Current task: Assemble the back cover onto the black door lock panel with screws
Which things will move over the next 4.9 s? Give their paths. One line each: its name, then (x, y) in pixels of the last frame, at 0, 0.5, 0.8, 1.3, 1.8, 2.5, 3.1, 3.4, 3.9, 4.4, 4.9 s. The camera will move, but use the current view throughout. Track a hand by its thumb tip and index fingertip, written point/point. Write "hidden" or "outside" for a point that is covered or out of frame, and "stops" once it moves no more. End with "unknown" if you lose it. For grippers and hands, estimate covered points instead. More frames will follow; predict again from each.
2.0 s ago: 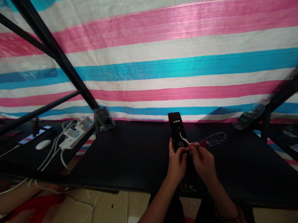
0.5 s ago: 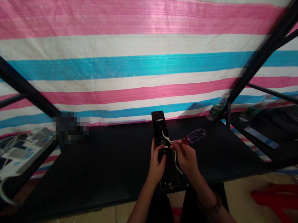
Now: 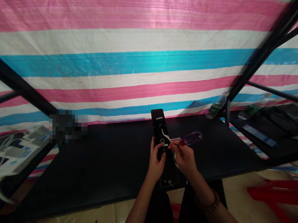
screwdriver with purple and red handle: (182, 142) (176, 142) (179, 138) (179, 140) (184, 138) (183, 140) (180, 140) (181, 141) (183, 141) (181, 142) (175, 143)
left hand: (164, 152)/(164, 145) (164, 151)/(164, 144) (164, 151)/(164, 144) (163, 150)/(164, 144) (165, 150)/(165, 144) (167, 155)/(158, 141) (165, 147)/(163, 135) (165, 138)/(163, 137) (166, 137)/(163, 136) (165, 140)/(162, 135) (163, 150)/(154, 142)
right hand: (174, 146)/(170, 147) (170, 146)/(168, 146) (173, 145)/(168, 141) (175, 144)/(168, 140) (178, 145)/(173, 137) (177, 145)/(172, 139) (176, 146)/(171, 141) (176, 146)/(171, 140) (177, 146)/(172, 140) (176, 146)/(170, 142) (169, 146)/(166, 147)

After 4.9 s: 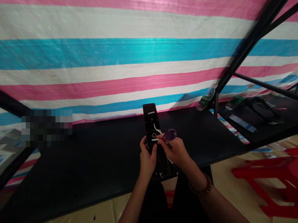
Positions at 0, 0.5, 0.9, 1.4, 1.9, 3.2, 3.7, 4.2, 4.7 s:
screwdriver with purple and red handle: (166, 138) (166, 133) (166, 131) (166, 132) (163, 132) (161, 133) (167, 135) (166, 136) (167, 134)
left hand: (155, 145)/(146, 137) (155, 146)/(147, 138) (158, 149)/(147, 138) (158, 149)/(154, 139) (158, 149)/(157, 141) (158, 149)/(157, 142) (158, 151)/(155, 142) (160, 175)/(164, 172) (156, 174)/(161, 172)

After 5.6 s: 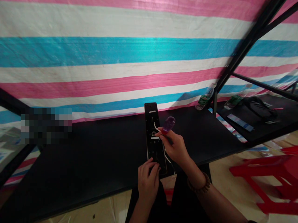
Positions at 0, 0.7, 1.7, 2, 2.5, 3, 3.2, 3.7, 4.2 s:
screwdriver with purple and red handle: (165, 130) (163, 134) (163, 132) (165, 127) (171, 128) (171, 136) (167, 141) stops
left hand: (156, 168)/(159, 165) (156, 167)/(160, 165) (154, 168)/(157, 166) (153, 169)/(156, 166) (154, 168)/(157, 165) (151, 170)/(154, 167) stops
right hand: (161, 136)/(156, 135) (158, 138)/(156, 138) (158, 136)/(156, 136) (162, 134)/(157, 133) (166, 134)/(162, 131) (166, 138)/(164, 141) (162, 142)/(162, 146) (161, 143)/(165, 149) (159, 144)/(163, 147)

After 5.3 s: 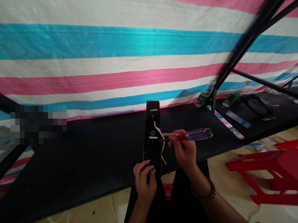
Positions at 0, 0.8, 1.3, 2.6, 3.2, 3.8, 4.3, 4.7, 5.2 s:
screwdriver with purple and red handle: (183, 137) (158, 128) (157, 130) (149, 134) (153, 131) (161, 124) (191, 113) (197, 119) (195, 122)
left hand: (151, 169)/(153, 167) (150, 169)/(152, 167) (150, 169)/(152, 167) (150, 170)/(151, 168) (149, 170)/(151, 169) (150, 170)/(151, 168) (150, 171)/(152, 168) (152, 170)/(152, 165) (159, 162)/(152, 148)
right hand: (172, 138)/(168, 143) (154, 134)/(154, 138) (154, 135)/(154, 139) (149, 140)/(151, 138) (151, 138)/(150, 140) (160, 130)/(154, 129) (183, 120)/(181, 119) (190, 123)/(189, 123) (190, 124)/(190, 124)

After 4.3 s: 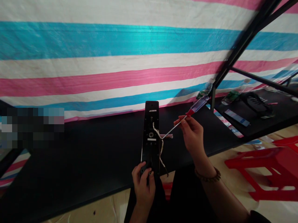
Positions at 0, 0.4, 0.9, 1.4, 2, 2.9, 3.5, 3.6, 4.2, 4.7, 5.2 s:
screwdriver with purple and red handle: (189, 113) (196, 119) (194, 122) (186, 127) (173, 84) (160, 81) (153, 86) (154, 84) (154, 88) (159, 88) (186, 94)
left hand: (149, 172)/(151, 169) (151, 171)/(151, 166) (158, 163)/(151, 149) (157, 153)/(157, 149) (135, 152)/(135, 153) (152, 157)/(147, 145) (153, 157)/(148, 145) (153, 157)/(148, 145) (153, 157)/(149, 146) (133, 153)/(134, 152) (128, 143)/(127, 141)
right hand: (182, 121)/(179, 119) (189, 123)/(187, 123) (189, 125)/(189, 124) (181, 130)/(181, 130) (167, 88)/(165, 90) (156, 84)/(155, 87) (150, 90)/(149, 91) (151, 90)/(149, 91) (152, 91)/(150, 94) (155, 90)/(152, 93) (180, 95)/(175, 97)

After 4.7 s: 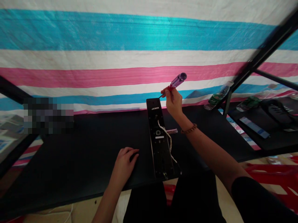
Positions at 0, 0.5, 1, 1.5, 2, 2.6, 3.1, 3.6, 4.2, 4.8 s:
screwdriver with purple and red handle: (171, 87) (201, 97) (197, 112) (194, 117) (196, 120) (196, 121) (181, 94) (180, 89) (164, 85) (163, 79)
left hand: (137, 153)/(139, 151) (134, 144)/(133, 141) (130, 159)/(128, 156) (124, 168)/(124, 163) (135, 145)/(137, 143) (138, 146)/(139, 140) (157, 152)/(151, 139) stops
right hand: (166, 90)/(162, 93) (194, 97)/(188, 99) (190, 112)/(186, 113) (188, 117)/(184, 118) (191, 120)/(188, 121) (189, 120)/(187, 122) (174, 95)/(170, 99) (172, 91)/(169, 94) (156, 90)/(158, 95) (156, 89)/(156, 92)

